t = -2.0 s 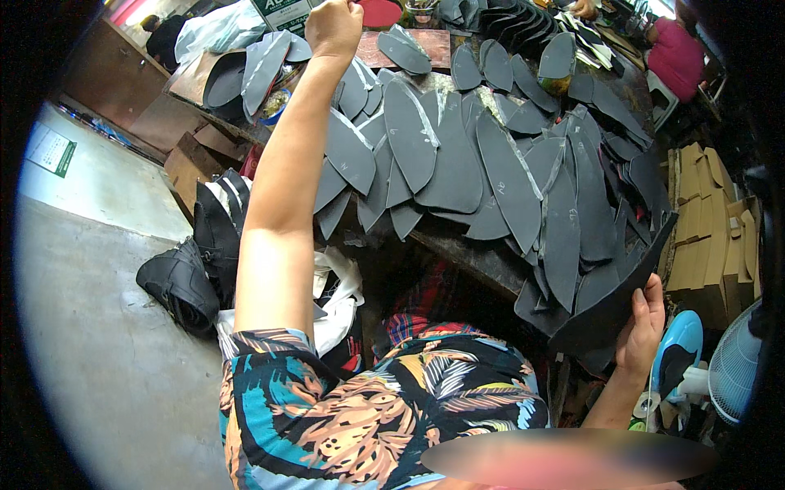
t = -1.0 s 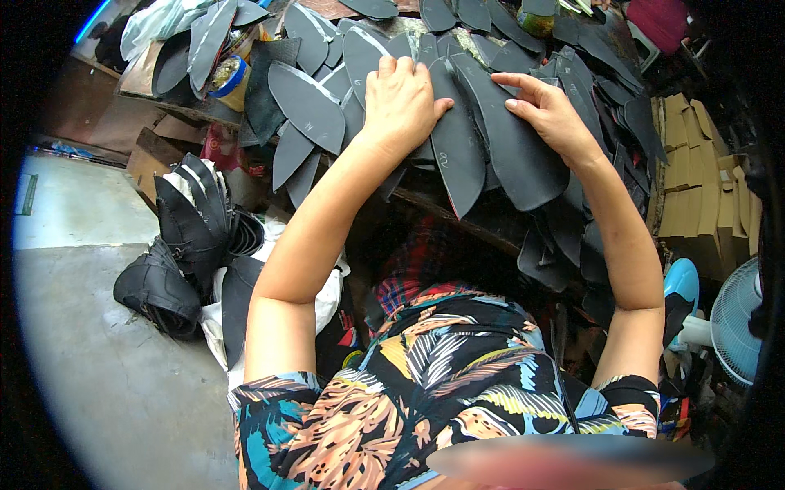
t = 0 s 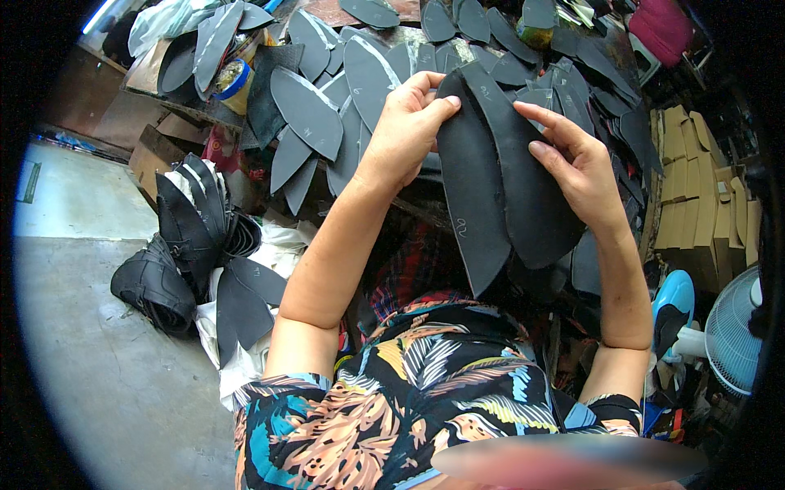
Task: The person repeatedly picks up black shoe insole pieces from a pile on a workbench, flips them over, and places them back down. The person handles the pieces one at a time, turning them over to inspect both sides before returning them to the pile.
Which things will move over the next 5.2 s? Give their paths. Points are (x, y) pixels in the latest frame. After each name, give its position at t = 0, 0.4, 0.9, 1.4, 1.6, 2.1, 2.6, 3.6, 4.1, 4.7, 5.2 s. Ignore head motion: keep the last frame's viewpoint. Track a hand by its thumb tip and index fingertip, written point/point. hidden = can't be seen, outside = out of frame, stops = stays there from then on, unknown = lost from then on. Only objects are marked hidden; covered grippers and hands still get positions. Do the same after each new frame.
large curved black shoe panel: (527, 178) (527, 180) (527, 182) (536, 189) (537, 198) (559, 199) (543, 204) (544, 198) (524, 155) (540, 175) (536, 152)
black leaf-shaped piece marked 92: (472, 190) (473, 192) (474, 193) (476, 191) (476, 197) (484, 203) (485, 213) (501, 227) (496, 214) (493, 222) (491, 202)
left hand: (457, 97)/(461, 83) (460, 104)/(466, 88) (463, 104)/(469, 90) (464, 95)/(473, 95) (479, 88)/(487, 97) (471, 84)/(481, 98) (491, 109)/(485, 98) (514, 169)/(509, 145) (497, 149)/(491, 135) (496, 152)/(489, 131) (487, 142)/(476, 115)
right hand: (532, 148)/(519, 109) (528, 148)/(515, 110) (530, 149)/(515, 111) (534, 151)/(520, 114) (534, 153)/(517, 114) (540, 147)/(521, 124) (527, 151)/(509, 128) (544, 163)/(544, 115) (564, 214)/(559, 194) (557, 229)/(555, 214) (569, 236)/(614, 175)

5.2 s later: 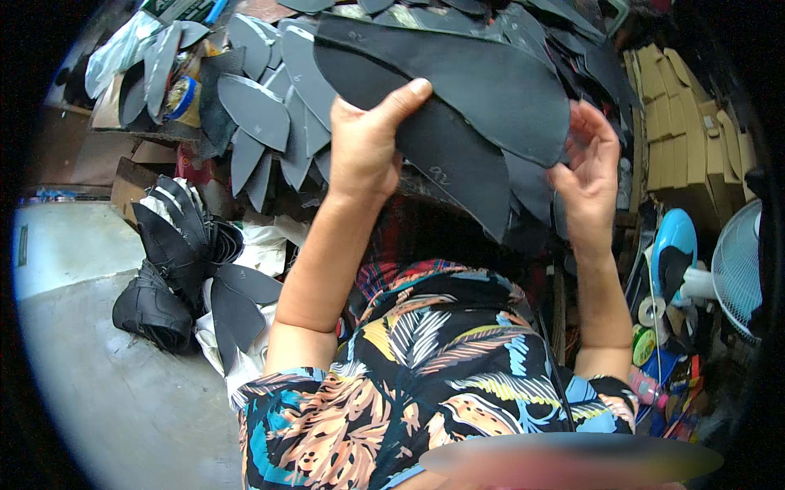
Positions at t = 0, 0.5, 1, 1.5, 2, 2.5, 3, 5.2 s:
large curved black shoe panel: (478, 86) (539, 140) (495, 121) (594, 62) (615, 88) outside outside outside
black leaf-shaped piece marked 92: (442, 147) (464, 172) (429, 159) (542, 104) (560, 120) outside (277, 12) (277, 12)
black leaf-shaped shoe piece: outside outside outside outside outside (150, 6) (440, 87) (415, 156)
black leaf-shaped piece with glued edge: hidden hidden hidden hidden hidden hidden (484, 49) (491, 144)
left hand: (427, 88)/(413, 66) (418, 79)/(420, 73) (344, 81)/(363, 83) (323, 43)/(307, 5) (316, 2)/outside (156, 1)/(154, 1) (436, 192)/(458, 154) (396, 168)/(380, 129)
right hand: (540, 170)/(578, 99) (514, 193)/(516, 176) (565, 184)/(548, 149) (653, 136)/(644, 111) (668, 147)/(667, 125) outside (471, 114)/(452, 92) (515, 173)/(513, 132)

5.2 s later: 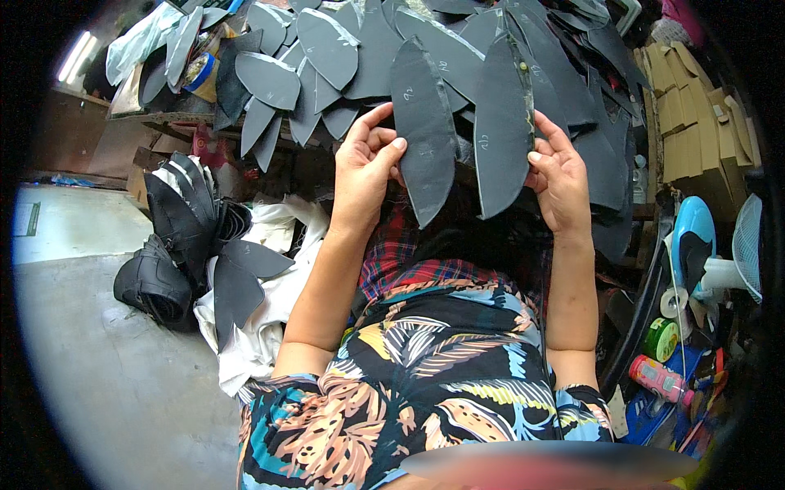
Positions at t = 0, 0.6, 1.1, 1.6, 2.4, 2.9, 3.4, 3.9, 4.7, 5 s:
black leaf-shaped shoe piece: (424, 129) (447, 130) (473, 126) (452, 122) (458, 61) outside outside stops
black leaf-shaped piece with glued edge: (504, 125) (510, 123) (512, 121) (508, 121) (481, 53) hidden hidden hidden hidden hidden
left hand: (406, 142)/(391, 106) (428, 141)/(415, 104) (462, 150)/(452, 115) (433, 134)/(424, 106) (441, 87)/(423, 40) outside (462, 160)/(480, 141) (426, 172)/(450, 156) (424, 173)/(435, 155) (456, 120)/(464, 92)
right hand: (530, 154)/(527, 113) (533, 157)/(533, 116) (532, 156)/(532, 120) (534, 154)/(532, 118) (541, 152)/(542, 113) (542, 152)/(543, 112) (539, 153)/(537, 115) (541, 151)/(534, 113) (540, 155)/(529, 124) (538, 158)/(525, 128)

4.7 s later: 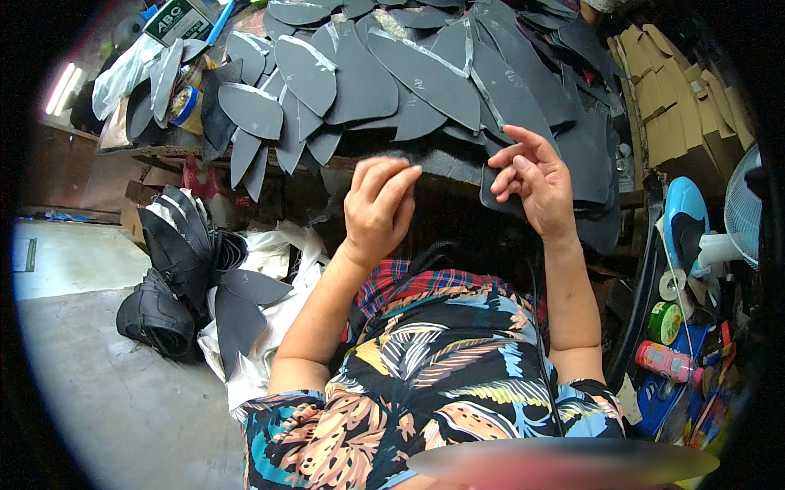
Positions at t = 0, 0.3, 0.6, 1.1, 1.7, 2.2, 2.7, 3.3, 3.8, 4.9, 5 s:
black leaf-shaped piece with red underside: (426, 80) (426, 80) (426, 80) (422, 74) (718, 94) (507, 67) (513, 53) stops
black leaf-shaped piece with red underside: (456, 51) (456, 51) (456, 51) (456, 51) (456, 51) (456, 51) (456, 51) (439, 66) (442, 83) (479, 135) (481, 144)
black leaf-shaped piece with white glue stripe: (509, 98) (509, 98) (509, 98) (509, 98) (509, 98) hidden hidden hidden hidden (482, 90) (475, 110)
left hand: (409, 186)/(417, 168) (435, 131)/(439, 103) (425, 133)/(419, 103) (411, 126)/(401, 105) (427, 143)/(419, 119) (438, 151)/(439, 129) (416, 156)/(422, 131) (401, 134)/(408, 110) (404, 158)/(412, 133) (419, 133)/(417, 110) (420, 133)/(417, 111)
right hand: (518, 156)/(505, 127) (517, 158)/(501, 131) (506, 161)/(492, 127) (471, 122)/(452, 92) (731, 170)/(736, 125) (517, 136)/(508, 107) (488, 144)/(480, 105) (467, 120)/(451, 102) (480, 137)/(468, 120) (548, 101)/(525, 100) (522, 127)/(509, 119)

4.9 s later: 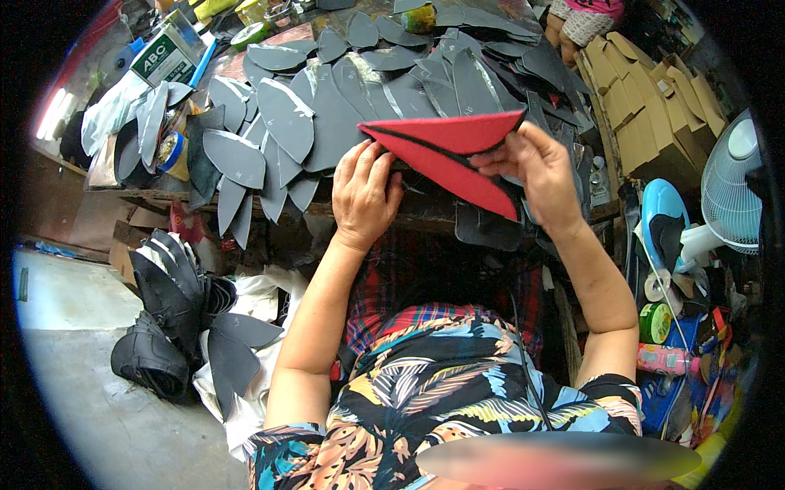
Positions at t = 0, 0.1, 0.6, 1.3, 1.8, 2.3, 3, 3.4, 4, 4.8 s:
black leaf-shaped piece with red underside: (448, 175) (449, 183) (448, 178) (410, 113) (398, 149) (375, 167) (383, 165) (412, 164) (396, 162) (398, 161)
black leaf-shaped piece with white glue stripe: (448, 131) (442, 151) (438, 119) (443, 131) (468, 160) (474, 152) (486, 159) (474, 142) (463, 159) (459, 154)
left hand: (394, 175)/(391, 152) (395, 174)/(390, 153) (396, 175)/(391, 156) (388, 154)/(406, 138) (402, 181)/(398, 146) (377, 182)/(378, 161) (377, 189)/(388, 165) (406, 183)/(404, 151) (390, 191)/(377, 150) (396, 181)/(356, 132)
right hand: (512, 133)/(489, 134) (489, 161)/(475, 155) (474, 164)/(466, 142) (471, 173)/(448, 145) (477, 166)/(474, 112) (497, 160)/(493, 116) (507, 169)/(498, 122) (499, 161)/(492, 112) (477, 186)/(472, 134) (551, 153)/(561, 132)

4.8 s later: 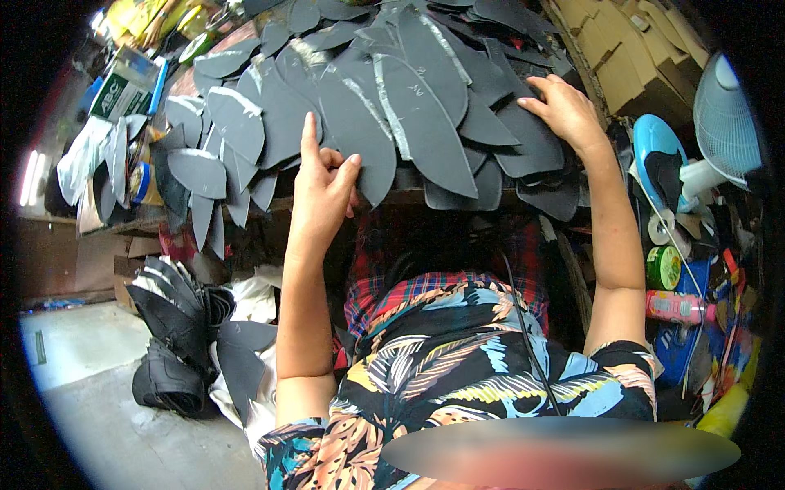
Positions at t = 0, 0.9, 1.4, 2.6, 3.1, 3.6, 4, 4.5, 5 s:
black leaf-shaped piece with red underside: (358, 137) (354, 121) (354, 121) (357, 125) (289, 108) (269, 122) stops
black leaf-shaped piece with white glue stripe: (423, 124) (423, 124) (423, 124) (423, 124) (423, 124) (423, 124) (435, 121) (407, 114) (436, 146)
large curved black shoe panel: (527, 122) (560, 90) (552, 92) (496, 166) (483, 142) (515, 147) (579, 158) (556, 135) (486, 187)
left hand: (357, 159)/(308, 118) (375, 172)/(378, 137) (392, 201)/(371, 161) (381, 197)/(394, 164) (333, 180)/(332, 148) (337, 166)/(352, 123) (372, 94)/(394, 59) (380, 140)/(373, 98) (401, 192)/(425, 157)
right hand: (524, 99)/(531, 75) (566, 78)/(569, 58) (576, 69)/(577, 39) (492, 138)/(480, 122) (486, 115)/(476, 96) (526, 122)/(512, 95) (600, 151)/(590, 125) (587, 123)/(568, 111) (487, 169)/(488, 153)

